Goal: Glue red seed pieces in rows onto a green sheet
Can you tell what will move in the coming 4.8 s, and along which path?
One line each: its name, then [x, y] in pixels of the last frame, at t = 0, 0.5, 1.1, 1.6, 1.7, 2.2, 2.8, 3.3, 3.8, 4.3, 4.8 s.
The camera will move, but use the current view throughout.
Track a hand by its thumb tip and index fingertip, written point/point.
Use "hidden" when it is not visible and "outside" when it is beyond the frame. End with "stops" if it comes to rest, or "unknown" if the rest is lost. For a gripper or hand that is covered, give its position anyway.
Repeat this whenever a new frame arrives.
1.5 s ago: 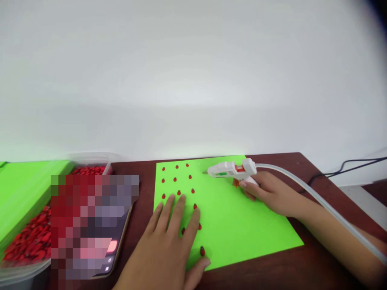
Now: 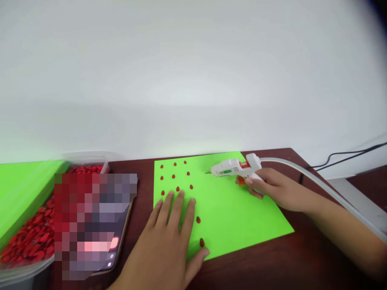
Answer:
white hot glue gun: [238, 168] [239, 180] [239, 180] [256, 191] [252, 195] [249, 195] [248, 195] [251, 197] [263, 214] [261, 216] [261, 218]
right hand: [243, 180]/[246, 193] [243, 191]/[257, 204] [244, 192]/[257, 205] [263, 203]/[260, 209] [261, 208]/[258, 214] [254, 207]/[260, 217] [253, 207]/[260, 217] [256, 209]/[262, 218] [269, 228]/[280, 244] [266, 228]/[278, 245] [267, 229]/[276, 244]

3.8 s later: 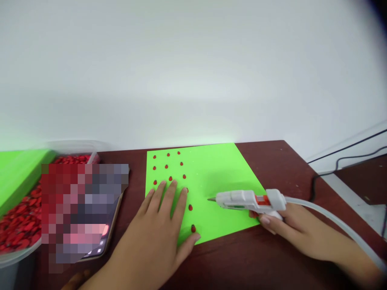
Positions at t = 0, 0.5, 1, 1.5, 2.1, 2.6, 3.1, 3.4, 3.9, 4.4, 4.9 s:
white hot glue gun: [252, 201] [250, 203] [249, 205] [271, 222] [260, 223] [262, 225] [256, 183] [247, 183] [244, 186] stops
left hand: [194, 230]/[187, 193] [195, 232]/[188, 194] [194, 232]/[188, 194] [193, 230]/[187, 194] [194, 233]/[188, 195] [194, 233]/[187, 194] [199, 236]/[182, 192] [60, 183]/[72, 162] [41, 183]/[45, 192] [27, 157]/[46, 158] [157, 148]/[161, 150]
right hand: [257, 214]/[267, 228] [254, 214]/[264, 230] [255, 215]/[263, 229] [273, 236]/[267, 234] [266, 233]/[270, 242] [269, 238]/[271, 247] [264, 194]/[251, 175] [260, 193]/[245, 177] [280, 142]/[269, 144] [261, 148]/[253, 153] [257, 151]/[250, 154]

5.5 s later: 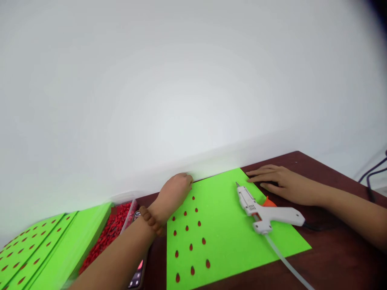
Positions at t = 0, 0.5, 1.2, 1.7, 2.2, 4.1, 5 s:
left hand: [189, 184]/[191, 189] [196, 182]/[196, 186] [194, 183]/[195, 187] [195, 182]/[196, 186] [196, 184]/[197, 187] [107, 229]/[107, 233] [200, 194]/[200, 195]

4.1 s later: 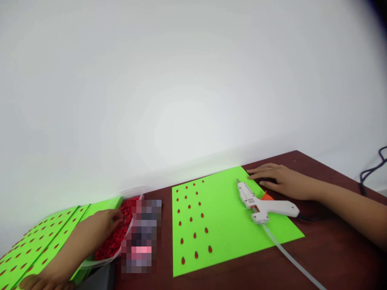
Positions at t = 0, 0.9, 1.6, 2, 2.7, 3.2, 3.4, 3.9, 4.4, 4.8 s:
left hand: [118, 219]/[118, 223] [203, 189]/[203, 191] [203, 186]/[204, 188] [201, 190]/[205, 190] [199, 192]/[205, 191] [102, 198]/[101, 201] [116, 226]/[122, 226] [114, 218]/[114, 222] [118, 215]/[120, 219] [137, 204]/[136, 213]

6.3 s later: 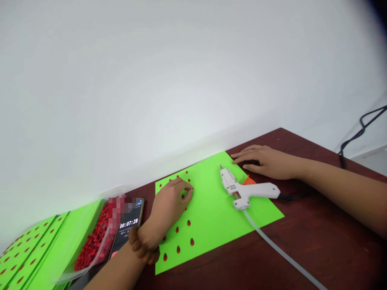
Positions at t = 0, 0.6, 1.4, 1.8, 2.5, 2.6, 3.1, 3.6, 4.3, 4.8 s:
left hand: [188, 191]/[191, 192] [188, 193]/[191, 193] [123, 191]/[125, 188] [114, 235]/[120, 234] unknown

